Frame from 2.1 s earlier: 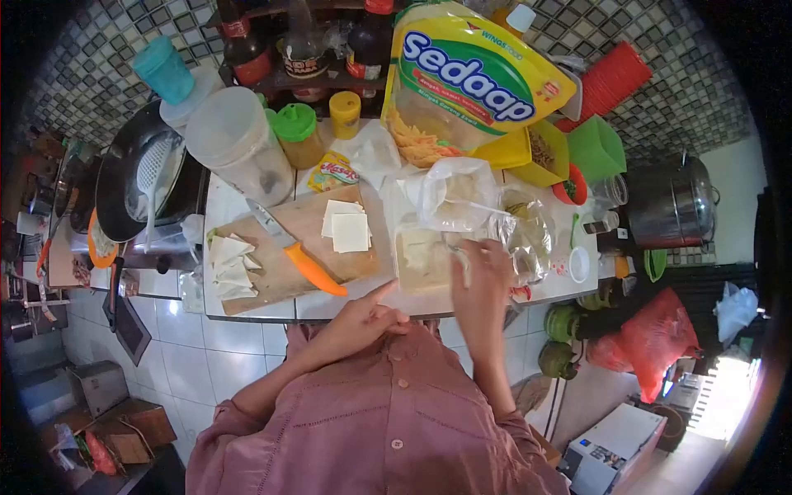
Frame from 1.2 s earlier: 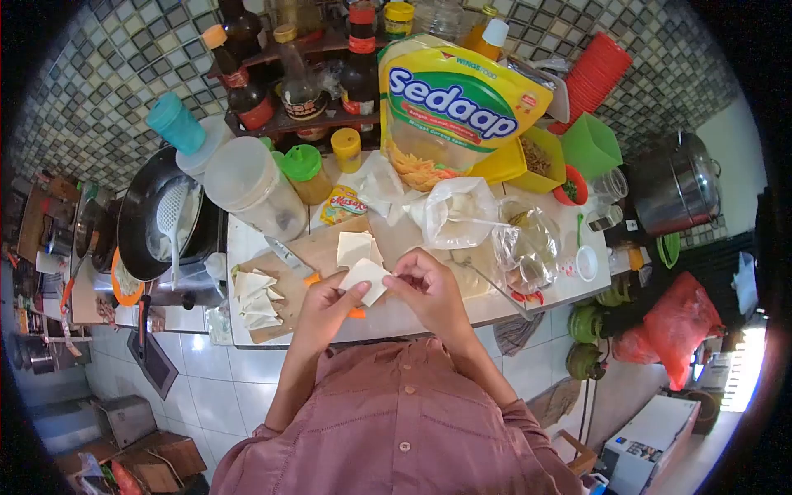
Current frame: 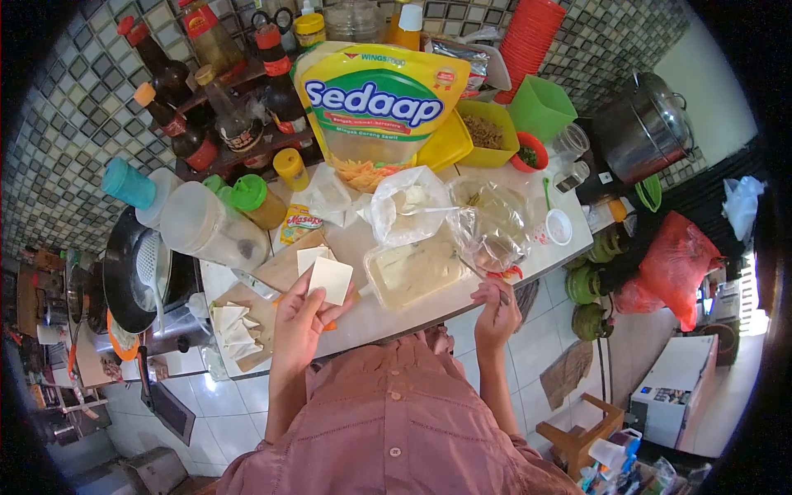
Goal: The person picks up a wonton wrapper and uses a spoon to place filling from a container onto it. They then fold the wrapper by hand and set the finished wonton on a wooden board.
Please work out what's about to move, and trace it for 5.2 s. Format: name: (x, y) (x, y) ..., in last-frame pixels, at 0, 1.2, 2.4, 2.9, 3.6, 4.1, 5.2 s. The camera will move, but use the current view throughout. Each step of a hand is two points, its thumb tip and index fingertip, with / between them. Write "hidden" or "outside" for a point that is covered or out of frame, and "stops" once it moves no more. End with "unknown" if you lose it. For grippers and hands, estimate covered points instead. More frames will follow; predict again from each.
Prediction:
long metal spoon: (474, 271) (480, 280) (469, 290) (466, 290) (485, 271) (462, 270) hidden
pale square wonton wrapper: (329, 281) (355, 282) (387, 283) (387, 282) (383, 279) (389, 289) (387, 301)
left hand: (322, 289)/(327, 264) (338, 286)/(352, 274) (368, 297)/(380, 275) (368, 295)/(379, 275) (364, 290)/(375, 273) (366, 288)/(383, 275) (377, 331)/(366, 288)
right hand: (496, 285)/(487, 283) (521, 292)/(505, 288) (527, 299)/(504, 295) (526, 302)/(502, 295) (538, 282)/(521, 278) (482, 272)/(490, 260) (397, 272)/(396, 273)

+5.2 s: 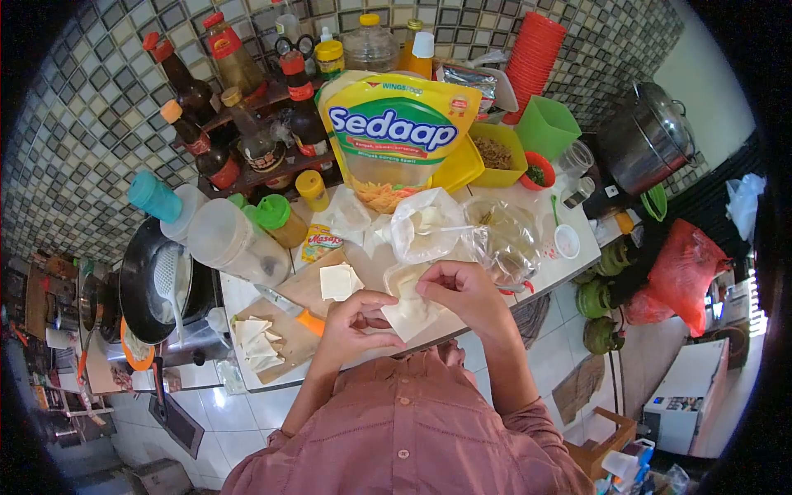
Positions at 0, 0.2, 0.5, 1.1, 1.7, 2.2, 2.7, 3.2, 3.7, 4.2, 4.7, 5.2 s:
pale square wonton wrapper: (410, 312) (403, 304) (389, 298) (391, 295) (388, 293) (389, 299) (373, 310) (250, 324) (234, 327) (249, 327) stops
pale square wonton wrapper: (335, 282) (335, 282) (335, 282) (335, 282) (335, 282) (335, 282) (335, 282) (335, 282) (333, 281) (337, 287) (350, 290) (345, 288)
left hand: (400, 340)/(390, 301) (400, 325)/(384, 297) (393, 306)/(373, 292) (378, 286)/(373, 278) (391, 293)/(389, 285) (389, 297)/(390, 292) (363, 310)/(365, 305) (239, 318)/(236, 315) (242, 318)/(237, 310) (320, 295)/(337, 293) (350, 289)/(358, 281) (340, 295)/(347, 275)
right hand: (419, 286)/(418, 286) (418, 287)/(418, 289) (411, 296)/(410, 295) (394, 311)/(405, 291) (408, 302)/(412, 293) (405, 304)/(407, 298) (388, 312)/(390, 307) (412, 299)/(411, 288) (343, 282)/(344, 261) (356, 302)/(357, 297) (497, 305)/(496, 302) (513, 290)/(501, 290)

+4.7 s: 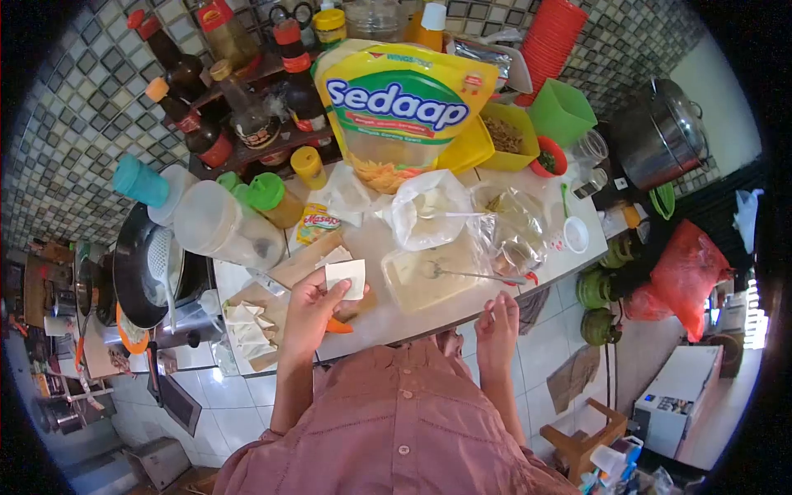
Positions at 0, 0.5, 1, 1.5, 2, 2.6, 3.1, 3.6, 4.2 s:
long metal spoon: (474, 276) (487, 279) (472, 282) (476, 278) (484, 281) (472, 285) (460, 293) (455, 288) (474, 287)
pale square wonton wrapper: (345, 280) (340, 277) (337, 272) (360, 274) (381, 278) (400, 284) (390, 279) stops
left hand: (345, 279)/(354, 270) (334, 285)/(343, 262) (332, 285)/(338, 260) (354, 286)/(359, 266) (373, 290)/(380, 269) (391, 300)/(398, 272) (376, 299)/(387, 270) (375, 294)/(391, 269) (378, 293)/(392, 265)
right hand: (500, 299)/(500, 296) (519, 287)/(507, 286) (509, 282)/(496, 283) (525, 281)/(511, 282) (526, 283)/(515, 281) (533, 287)/(518, 283) (517, 304)/(507, 298) (513, 296)/(508, 294) (529, 305)/(526, 299)

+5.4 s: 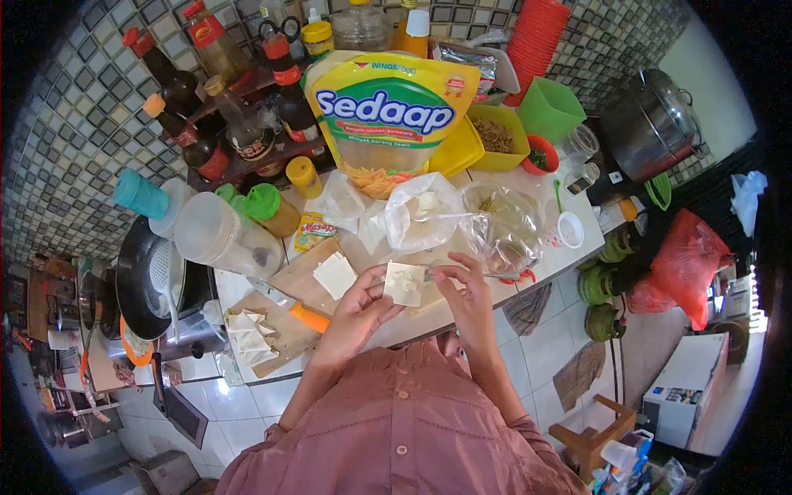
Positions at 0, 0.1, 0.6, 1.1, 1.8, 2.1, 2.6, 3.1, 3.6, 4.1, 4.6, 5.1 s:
pale square wonton wrapper: (403, 285) (403, 285) (404, 278) (406, 290) (402, 288) (403, 283) (405, 285) (406, 286) (355, 289) (238, 326) (230, 328) (240, 324)
left hand: (392, 299)/(395, 267) (392, 301)/(395, 268) (395, 295)/(390, 255) (379, 277)/(390, 271) (407, 305)/(401, 274) (399, 294)/(396, 275) (397, 289)/(397, 278) (398, 289)/(398, 280) (343, 292)/(340, 288) (230, 331)/(223, 326) (239, 329)/(231, 324) (302, 290)/(292, 272)
right hand: (440, 278)/(439, 271) (433, 277)/(431, 271) (422, 301)/(423, 286) (433, 297)/(434, 293) (428, 293)/(430, 288) (424, 291)/(428, 284) (423, 289)/(422, 287) (424, 289)/(423, 285) (422, 291)/(419, 285) (415, 294)/(415, 285) (414, 295)/(415, 284) (456, 306)/(458, 304)

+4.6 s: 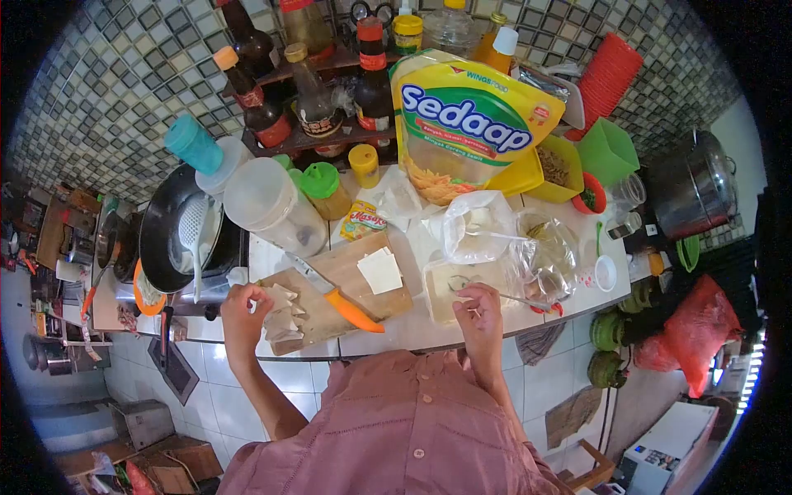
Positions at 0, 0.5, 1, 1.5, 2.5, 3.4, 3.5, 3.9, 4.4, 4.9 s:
long metal spoon: (501, 296) (501, 296) (501, 296) (522, 292) (501, 298) (518, 323) (512, 326) (507, 315) (514, 326) (517, 320)
pale square wonton wrapper: (377, 271) (377, 271) (377, 271) (381, 269) (401, 271) (443, 288) (442, 286) (439, 285) (438, 283) (440, 290)
left hand: (268, 304)/(261, 296) (350, 279)/(344, 259) (379, 292)/(368, 263) (380, 293)/(370, 268) (394, 279)/(399, 265) (431, 300)/(439, 277) (431, 298)/(439, 277) (429, 298)/(438, 277) (428, 297)/(436, 276) (428, 302)/(439, 282)
right hand: (455, 306)/(460, 295) (491, 325)/(493, 323) (538, 309)/(538, 303) (545, 306)/(535, 301) (550, 304)/(549, 302) (562, 351)/(560, 336) (555, 357)/(554, 341) (544, 354)/(549, 346) (560, 367)/(551, 351) (567, 350)/(553, 334)

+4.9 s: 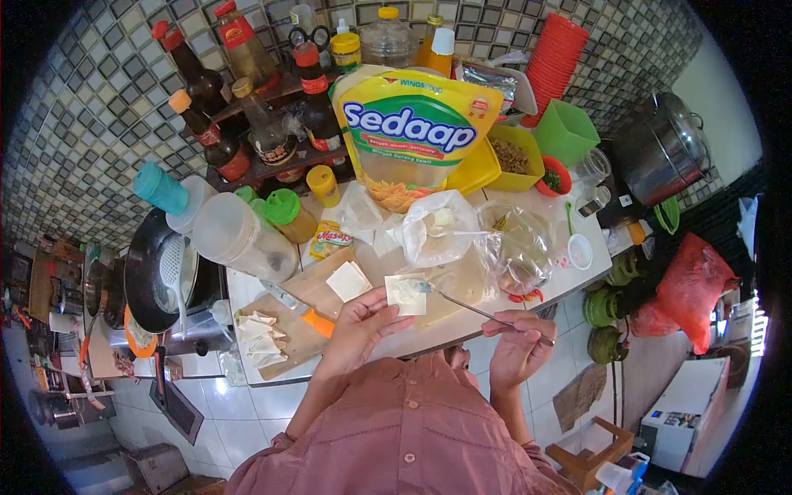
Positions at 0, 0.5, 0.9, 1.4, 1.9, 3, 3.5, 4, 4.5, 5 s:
long metal spoon: (483, 313) (504, 298) (492, 292) stops
pale square wonton wrapper: (406, 295) (404, 291) (416, 296) (428, 308) (435, 315) (411, 305) (416, 307) (422, 303) (416, 307) (321, 301)
left hand: (395, 308)/(404, 287) (395, 305)/(402, 284) (396, 299)/(409, 288) (406, 311)/(420, 297) (419, 344)/(417, 281) (413, 309)/(412, 293) (414, 319)/(415, 298) (410, 312)/(413, 299) (414, 316)/(416, 306) (321, 306)/(317, 300)
right hand: (538, 335)/(523, 321) (569, 328)/(552, 318) (539, 306)/(560, 301) (450, 300)/(450, 295) (454, 298)/(454, 300) (426, 318)/(428, 304) (433, 311)/(432, 304) (434, 308)/(434, 301) (429, 313)/(429, 308) (458, 316)/(456, 311)

